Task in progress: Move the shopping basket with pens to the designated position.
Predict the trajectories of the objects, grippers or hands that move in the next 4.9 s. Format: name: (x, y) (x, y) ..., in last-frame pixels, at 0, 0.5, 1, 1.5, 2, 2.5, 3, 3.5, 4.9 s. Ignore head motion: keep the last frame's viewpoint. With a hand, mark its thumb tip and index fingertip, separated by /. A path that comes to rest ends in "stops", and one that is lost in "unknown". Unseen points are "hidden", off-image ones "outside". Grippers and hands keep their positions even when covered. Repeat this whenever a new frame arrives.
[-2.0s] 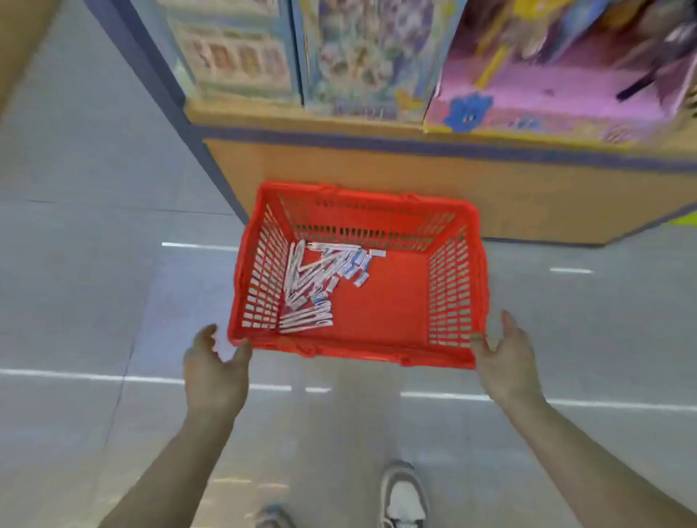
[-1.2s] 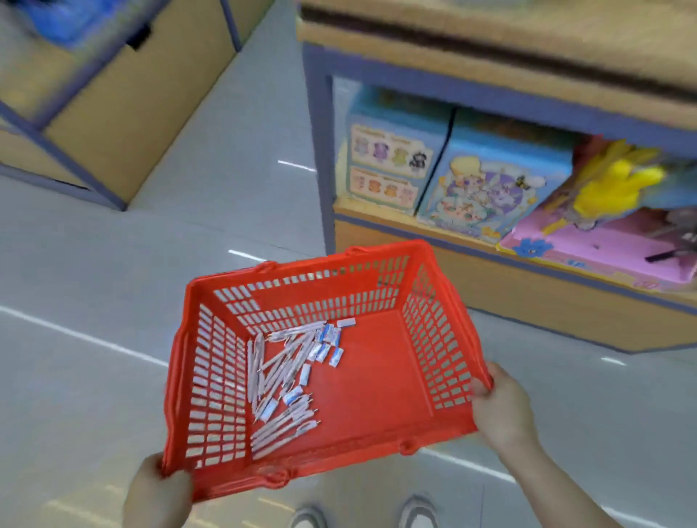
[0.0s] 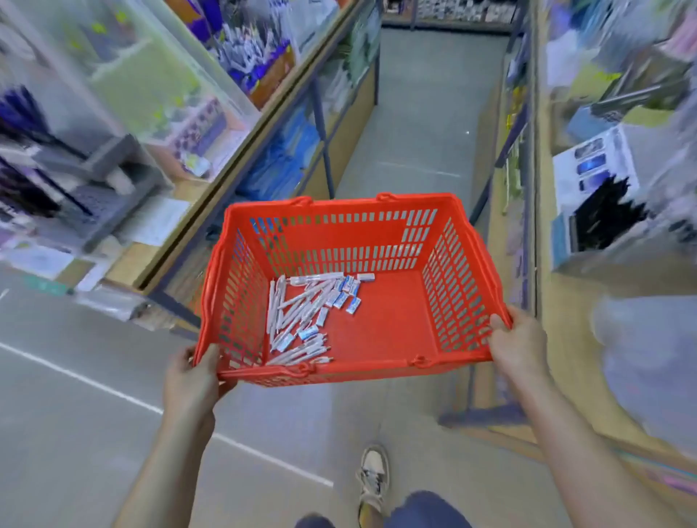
red plastic shopping basket: (351, 292) (386, 129) (432, 31) outside outside outside outside (549, 4) (522, 112)
left hand: (219, 343)/(220, 346) (290, 122)/(290, 132) (351, 1)/(353, 34) outside outside outside outside outside (577, 63)/(575, 67)
right hand: (491, 320)/(484, 314) (482, 139)/(478, 152) (510, 26)/(505, 40) outside outside outside outside outside (521, 62)/(516, 66)

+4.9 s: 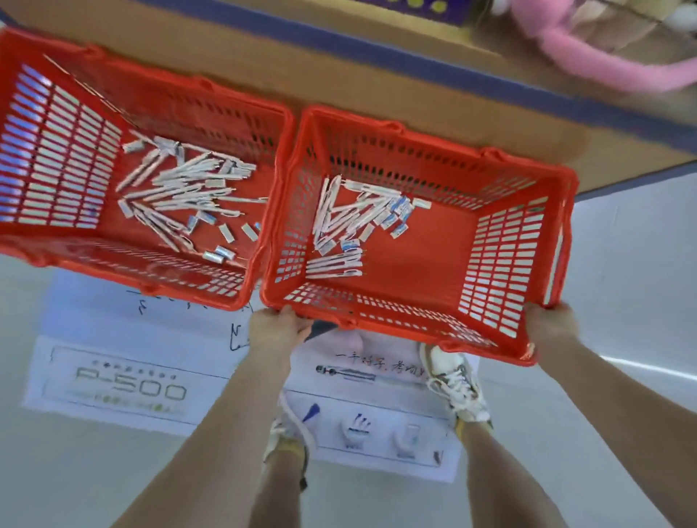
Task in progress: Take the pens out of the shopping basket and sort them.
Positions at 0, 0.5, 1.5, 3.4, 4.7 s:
bunch of white pens: hidden hidden (333, 200) (153, 196) hidden
left hand: (293, 314)/(293, 312) (260, 268)/(278, 262) (338, 224)/(327, 192) (158, 197)/(157, 196) (345, 229)/(346, 216)
right hand: (524, 304)/(530, 303) (401, 276)/(394, 264) (396, 249)/(398, 238) (203, 192)/(195, 193) (379, 229)/(364, 206)

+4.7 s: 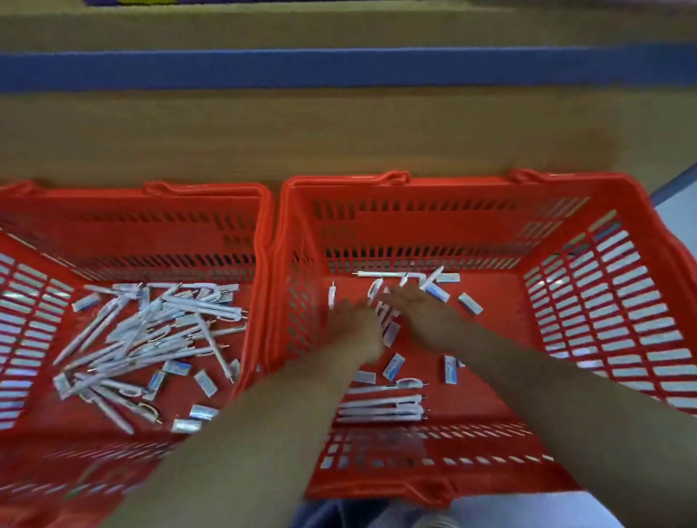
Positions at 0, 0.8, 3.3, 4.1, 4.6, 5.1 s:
handful of white pens: hidden (459, 318) (168, 321) hidden hidden hidden
small bunch of white pens: hidden (370, 317) (87, 325) hidden hidden hidden
left hand: (368, 329)/(363, 313) (371, 322)/(365, 307) (89, 341)/(83, 347) (177, 381)/(212, 360) (113, 361)/(126, 358) (169, 321)/(187, 302)
right hand: (410, 318)/(382, 295) (440, 324)/(452, 334) (159, 315)/(143, 320) (217, 367)/(222, 352) (225, 344)/(228, 317) (216, 375)/(239, 340)

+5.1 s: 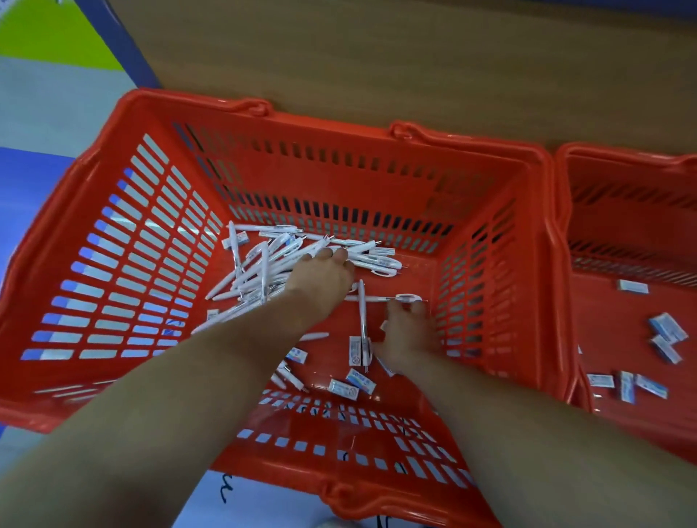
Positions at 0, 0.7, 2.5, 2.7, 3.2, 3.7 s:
handful of blue-white erasers: hidden (325, 304) (656, 235) (693, 323) hidden hidden
handful of blue-white erasers: hidden (361, 311) outside outside hidden hidden
left hand: (326, 278)/(341, 260) (326, 318)/(336, 313) outside/(660, 238) outside/(673, 324) (580, 413)/(564, 389) (548, 425)/(541, 408)
right hand: (369, 342)/(388, 310) (339, 325)/(348, 309) outside/(680, 240) outside (631, 386)/(604, 381) (593, 420)/(577, 410)

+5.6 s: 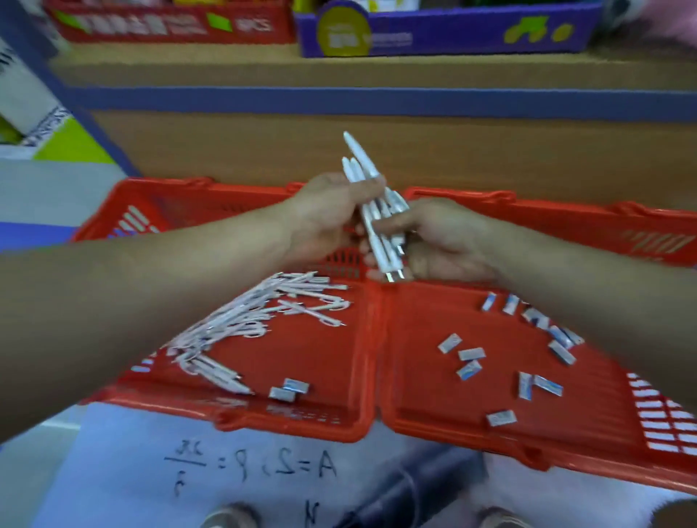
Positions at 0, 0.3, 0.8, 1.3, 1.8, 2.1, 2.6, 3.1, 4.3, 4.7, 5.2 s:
bundle of white pens: (375, 212) (254, 237) hidden hidden hidden hidden hidden hidden hidden hidden hidden
handful of blue-white erasers: hidden hidden hidden hidden hidden (310, 308) (273, 276) (263, 288) (247, 261) (453, 270) (557, 313)
handful of blue-white erasers: hidden hidden hidden hidden hidden hidden hidden hidden (221, 237) (427, 229) hidden
left hand: (393, 189)/(395, 207) (261, 231)/(259, 236) (242, 302)/(243, 269) (249, 316)/(263, 299) (290, 282)/(303, 278) (290, 286)/(298, 275) (205, 281)/(207, 276) (225, 278)/(215, 280) (230, 215)/(234, 224) (441, 207)/(439, 216) (518, 234)/(530, 239)
right hand: (370, 229)/(359, 231) (243, 275)/(244, 276) (307, 310)/(311, 276) (310, 287)/(307, 273) (300, 312)/(308, 303) (308, 312)/(310, 309) (279, 274)/(268, 266) (256, 268)/(256, 283) (231, 257)/(235, 257) (430, 259)/(428, 260) (547, 273)/(536, 262)

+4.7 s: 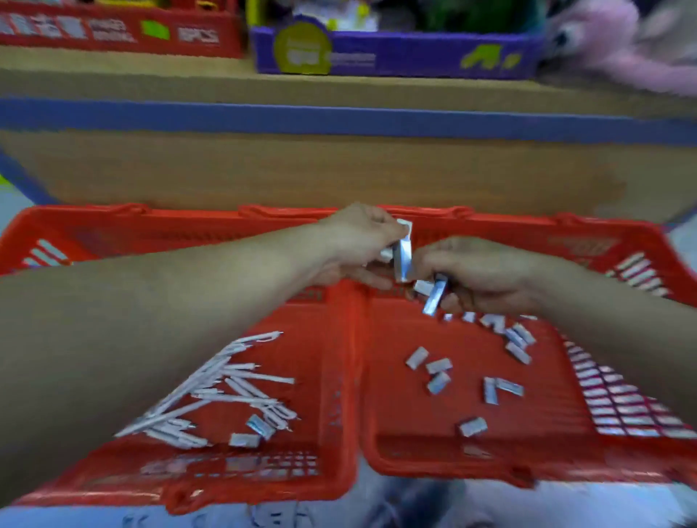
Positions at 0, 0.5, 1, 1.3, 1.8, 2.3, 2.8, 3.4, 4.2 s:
handful of blue-white erasers: (430, 293) (520, 322) hidden hidden hidden hidden hidden hidden hidden
few blue-white erasers: hidden hidden hidden hidden (249, 432) (250, 398) (218, 408) (192, 381) (224, 358)
left hand: (411, 228)/(410, 238) (484, 251)/(494, 255) (186, 320)/(202, 320) (185, 399)/(194, 394) (202, 370)/(212, 362) (150, 379)/(150, 382) (159, 394)/(158, 383) (146, 373)/(148, 370) (113, 386)/(128, 387)
right hand: (404, 282)/(402, 284) (508, 284)/(498, 275) (227, 310)/(211, 322) (208, 383)/(200, 392) (252, 365)/(253, 360) (258, 398)/(253, 392) (221, 404)/(216, 395) (177, 377)/(172, 381) (217, 348)/(211, 350)

